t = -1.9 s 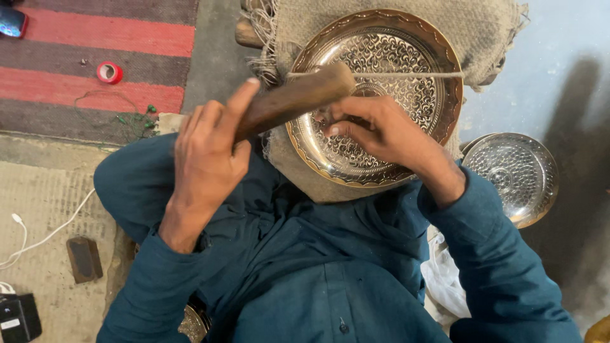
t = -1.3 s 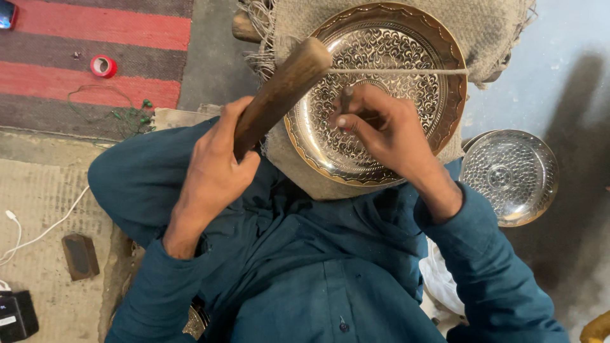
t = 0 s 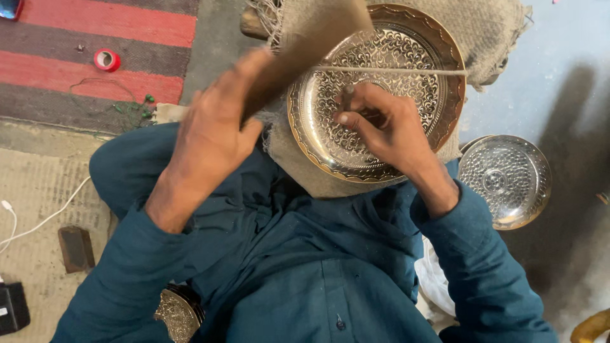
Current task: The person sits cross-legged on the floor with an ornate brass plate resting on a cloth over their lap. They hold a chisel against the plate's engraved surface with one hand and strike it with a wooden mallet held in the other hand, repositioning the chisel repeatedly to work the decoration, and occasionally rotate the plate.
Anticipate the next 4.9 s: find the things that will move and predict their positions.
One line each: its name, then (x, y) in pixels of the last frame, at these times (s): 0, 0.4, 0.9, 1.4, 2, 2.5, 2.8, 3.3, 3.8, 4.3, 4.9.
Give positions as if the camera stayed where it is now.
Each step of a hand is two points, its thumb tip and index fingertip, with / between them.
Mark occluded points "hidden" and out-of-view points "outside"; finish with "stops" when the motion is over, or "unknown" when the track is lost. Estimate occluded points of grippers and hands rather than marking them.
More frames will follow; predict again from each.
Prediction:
wooden mallet: (286, 67) (276, 83) (268, 125) (278, 108) (282, 115) (278, 108) (276, 99) (268, 112) (241, 87) (260, 103) (239, 263)
small metal chisel: (346, 101) (353, 99) (345, 110) (343, 111) (342, 114) (341, 109) (339, 108) (338, 108) (339, 111) (347, 104) (481, 84)
left hand: (249, 119)/(270, 56) (241, 127)/(249, 69) (270, 178)/(256, 133) (261, 157)/(251, 102) (253, 141)/(262, 86) (253, 136)/(257, 80) (248, 138)/(258, 82) (239, 138)/(253, 86) (252, 142)/(231, 91) (240, 152)/(230, 103) (239, 242)/(239, 222)
right hand: (341, 119)/(347, 112) (346, 115)/(348, 107) (345, 129)/(341, 115) (343, 129)/(342, 116) (343, 127)/(339, 115) (344, 126)/(336, 111) (342, 127)/(336, 114) (342, 125)/(334, 111) (343, 129)/(345, 116) (350, 115)/(349, 107) (479, 85)/(478, 85)

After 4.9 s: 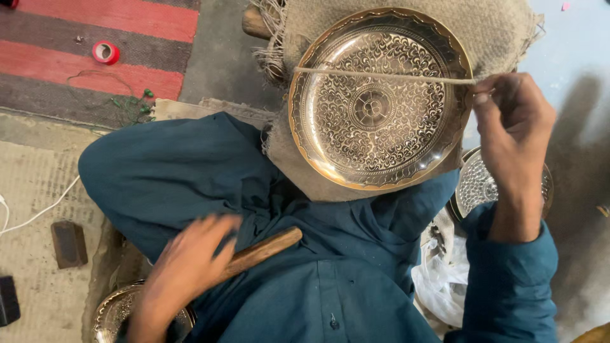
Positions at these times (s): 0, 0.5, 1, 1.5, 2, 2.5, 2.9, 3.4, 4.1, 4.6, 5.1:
wooden mallet: (234, 266) (235, 264) (235, 264) (237, 262) (211, 222) (235, 168) (253, 149) (259, 121) (260, 115) (258, 107) (256, 118)
small metal chisel: (486, 92) (486, 90) (493, 93) (485, 151) (360, 100) (341, 110) (329, 118) (329, 118) (326, 117) stops
left hand: (234, 244)/(235, 223) (316, 167)/(299, 162) (296, 69)/(282, 69) (237, 280)/(238, 241) (198, 239)/(205, 234) (255, 208)/(240, 179) (258, 189)/(242, 157) (254, 166)/(240, 108) (245, 148)/(244, 86) (246, 139)/(236, 82) (240, 143)/(242, 86)
right hand: (485, 93)/(483, 93) (472, 95)/(475, 87) (485, 100)/(491, 91) (480, 163)/(484, 149) (355, 119)/(359, 111) (338, 127)/(336, 105) (331, 138)/(331, 126) (331, 137)/(327, 124) (330, 135)/(322, 120) stops

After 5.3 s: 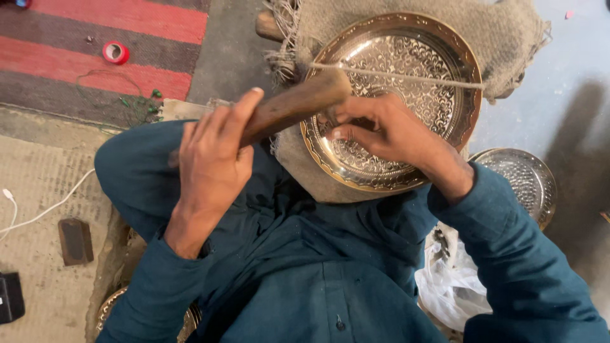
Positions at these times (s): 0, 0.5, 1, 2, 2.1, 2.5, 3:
wooden mallet: (267, 118) (267, 112) (260, 111) (271, 113) (272, 87) (271, 107) (266, 91)
left hand: (249, 147)/(254, 90) (246, 145)/(244, 86) (247, 155)/(237, 99) (249, 141)/(262, 74) (243, 135)/(257, 70) (244, 136)/(256, 75) (249, 135)/(254, 76)

